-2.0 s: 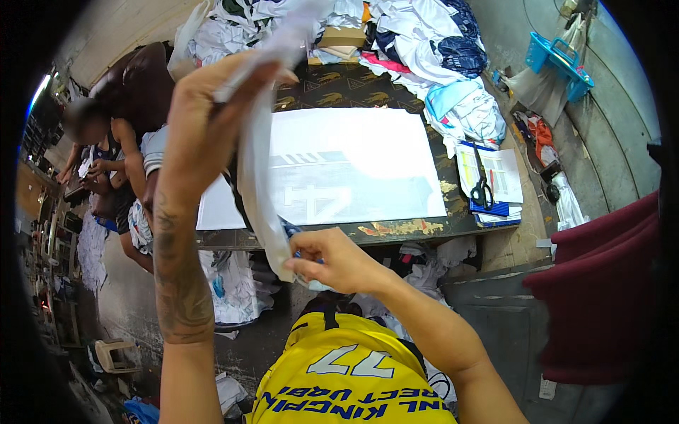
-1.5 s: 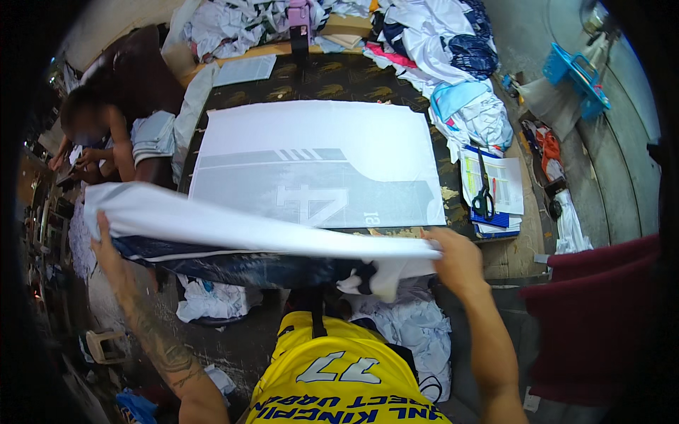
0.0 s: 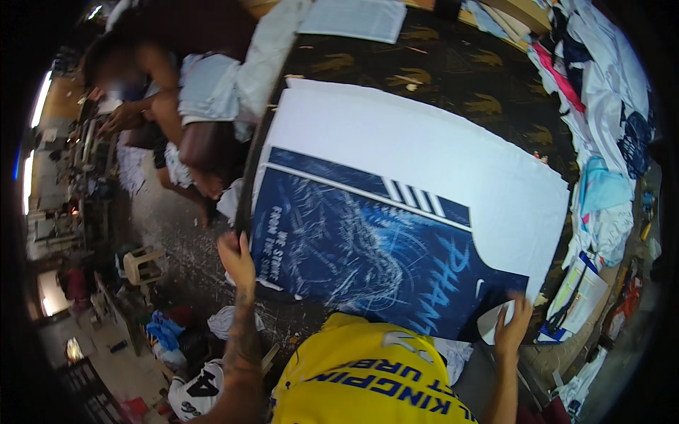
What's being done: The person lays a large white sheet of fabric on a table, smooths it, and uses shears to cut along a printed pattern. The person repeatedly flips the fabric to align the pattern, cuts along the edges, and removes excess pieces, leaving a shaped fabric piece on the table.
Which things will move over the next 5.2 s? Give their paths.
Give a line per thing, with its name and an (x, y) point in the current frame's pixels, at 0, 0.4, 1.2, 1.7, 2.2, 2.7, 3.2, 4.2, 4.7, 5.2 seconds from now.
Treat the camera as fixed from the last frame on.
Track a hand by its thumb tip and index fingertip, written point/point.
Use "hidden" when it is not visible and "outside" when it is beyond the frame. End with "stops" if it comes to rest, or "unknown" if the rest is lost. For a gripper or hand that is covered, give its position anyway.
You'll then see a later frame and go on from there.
white fabric with navy jersey print: (393, 228) (388, 241) (408, 215) (422, 266) (419, 235) (424, 227) (444, 215) (399, 210) (401, 218) (401, 222)
left hand: (241, 232)/(234, 236) (250, 245)/(242, 245) (325, 255)/(340, 251) (255, 205)/(257, 200) (324, 101)/(316, 102) (338, 80)/(328, 82) (501, 256)/(516, 238) (240, 225)/(235, 224) (241, 227)/(236, 223) (238, 230)/(236, 230)
right hand: (505, 310)/(515, 295) (481, 334)/(491, 323) (459, 306)/(466, 300) (530, 344)/(535, 340) (564, 230)/(560, 243) (560, 203)/(558, 217) (506, 318)/(510, 324) (527, 311)/(530, 319) (549, 313)/(549, 320) (551, 315)/(550, 323)

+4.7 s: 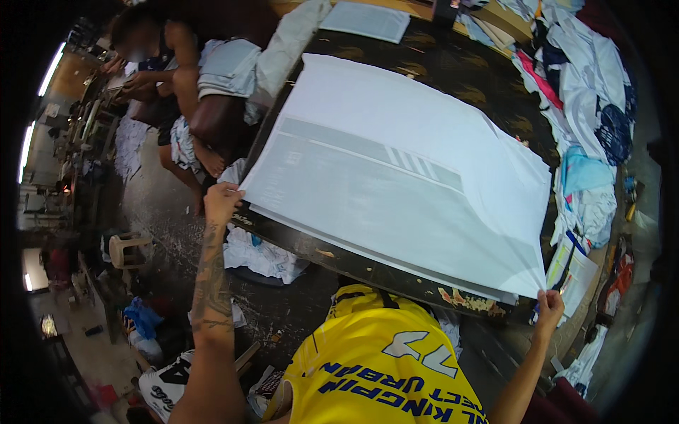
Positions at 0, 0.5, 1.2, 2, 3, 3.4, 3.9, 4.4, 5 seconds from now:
white fabric with navy jersey print: (398, 180) (398, 181) (398, 181) (420, 190) (462, 217) (454, 199) (436, 199) (448, 202) (448, 202)
large dark-handled shears: (560, 278) (560, 278) (560, 278) (560, 278) (560, 278) (560, 278) (560, 278) (557, 276) (470, 332)
left hand: (242, 192)/(237, 189) (239, 194)/(237, 194) (285, 210)/(276, 189) (313, 178)/(297, 150) (524, 204)/(533, 198) (468, 272)/(468, 257) (372, 261)/(376, 258) (462, 298)/(469, 287) (477, 287)/(478, 284)
right hand: (542, 292)/(542, 299) (545, 293)/(544, 301) (518, 296)/(518, 301) (506, 301)/(506, 303) (497, 305)/(498, 315) (525, 266)/(524, 280) (501, 294)/(499, 305) (539, 295)/(548, 293) (440, 361)/(439, 357)

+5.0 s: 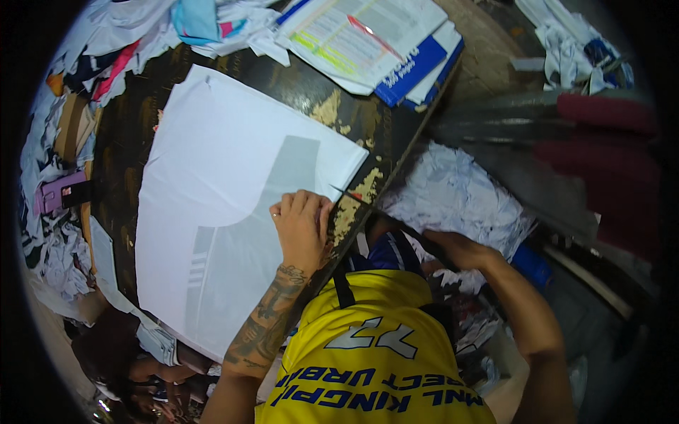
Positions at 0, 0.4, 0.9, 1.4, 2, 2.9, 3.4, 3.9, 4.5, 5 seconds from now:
large dark-handled shears: (393, 223) (374, 212) (353, 220) (324, 218) (391, 160) (359, 155) (369, 91) (316, 96) (304, 111) (303, 117)
small white fabric scrap: hidden hidden hidden (346, 162) (358, 153) hidden hidden hidden hidden hidden
left hand: (327, 205)/(323, 204) (289, 192)/(289, 182) (298, 221)/(309, 212) (291, 223)/(307, 210) (379, 206)/(380, 177) (335, 205)/(326, 184) (339, 166)/(313, 152) (366, 158)/(336, 151) stops
right hand: (419, 267)/(423, 249) (386, 259)/(405, 242) (345, 278)/(369, 278) (292, 264)/(313, 275) (430, 224)/(451, 229) (397, 196)/(427, 184) (424, 87)/(430, 71) (366, 66)/(350, 44) (350, 84)/(339, 49) (351, 89)/(340, 57)

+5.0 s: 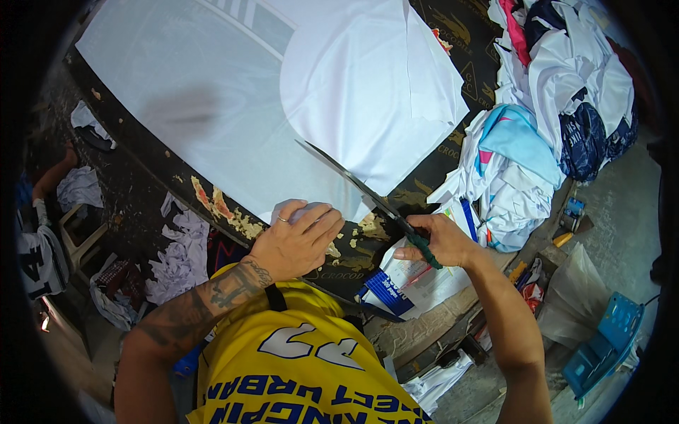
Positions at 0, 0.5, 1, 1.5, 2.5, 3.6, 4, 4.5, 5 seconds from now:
large dark-handled shears: (377, 201) (368, 199) (335, 195) (274, 165) (348, 98) (290, 28) (293, 36) (279, 18) outside
left hand: (322, 250)/(336, 222) (324, 249)/(337, 222) (304, 259)/(318, 244) (197, 206)/(209, 203) (247, 85)/(268, 58) (200, 42)/(226, 6) outside (193, 22)/(206, 4) (204, 57)/(223, 35)
right hand: (393, 256)/(419, 246) (375, 252)/(411, 242) (328, 255)/(357, 244) (234, 221)/(270, 235) (358, 146)/(386, 152) (287, 58)/(340, 68) (292, 66)/(339, 68) (271, 43)/(322, 44) (245, 18)/(296, 13)

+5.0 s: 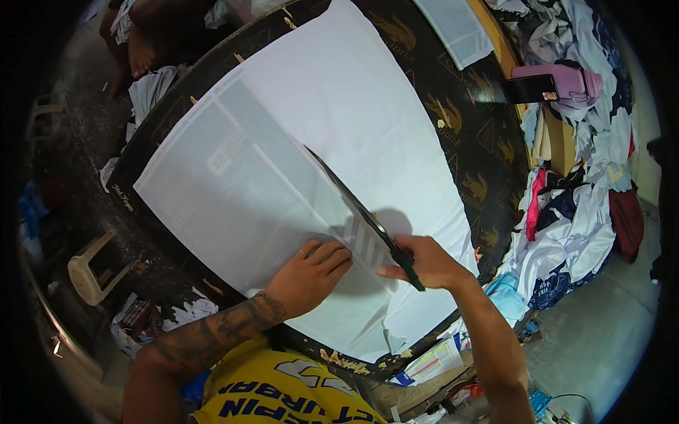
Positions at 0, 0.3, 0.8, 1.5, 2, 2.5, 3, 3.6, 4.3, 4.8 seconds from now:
white fabric with navy jersey print: (297, 185) (297, 185) (297, 185) (297, 185) (289, 189) (285, 209) stops
large dark-handled shears: (369, 219) (352, 196) (320, 155) (385, 358) (302, 371) (311, 353) (279, 353) (309, 339) (312, 338) (329, 334)
large white fabric offcut: hidden hidden hidden (433, 238) outside hidden hidden hidden hidden hidden
left hand: (332, 279)/(346, 261) (332, 283)/(348, 264) (342, 285)/(349, 269) (404, 177)/(400, 130) (372, 382)/(388, 375) (407, 325)/(415, 325) (337, 341)/(346, 337) (347, 320)/(361, 315) (341, 320)/(360, 310) (338, 320)/(357, 309)
right hand: (375, 273)/(406, 266) (357, 255)/(395, 249) (321, 216)/(372, 212) (364, 360)/(354, 373) (281, 374)/(274, 383) (289, 357)/(275, 361) (251, 362)/(248, 363) (293, 345)/(276, 334) (303, 343)/(278, 337) (325, 334)/(300, 333)

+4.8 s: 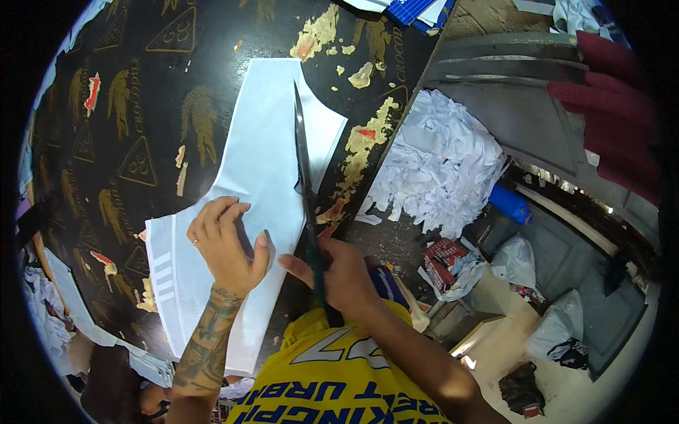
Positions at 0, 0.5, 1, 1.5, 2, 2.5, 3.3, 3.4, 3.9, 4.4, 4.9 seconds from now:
white fabric with navy jersey print: (249, 201) (249, 201) (249, 201) (222, 216) (213, 255) (196, 294) (199, 312) stops
white fabric with printed number: hidden hidden hidden hidden hidden (286, 194) (281, 186) (284, 187) (268, 202) (273, 202) (279, 201)
large dark-handled shears: (309, 207) (325, 144) (373, 10) (303, 146) (380, 78) (376, 87) (411, 89) (384, 81) (377, 78) (376, 89) (403, 89)
left hand: (264, 232)/(242, 205) (260, 228)/(245, 206) (427, 195)/(408, 163) (193, 326)/(184, 353) (319, 173)/(307, 169) (242, 310)/(237, 320) (281, 197)/(250, 204) (275, 203)/(246, 211) (328, 182)/(307, 187) (348, 188)/(335, 191) (293, 218)/(273, 223)
right hand: (280, 258)/(305, 262) (307, 197)/(337, 211) (400, 71)/(440, 69) (344, 178)/(379, 169) (407, 126)/(440, 122) (422, 122)/(448, 104) (442, 112)/(443, 91) (441, 108)/(442, 88) (431, 101)/(439, 82) (434, 114)/(441, 97) (467, 119)/(464, 96)

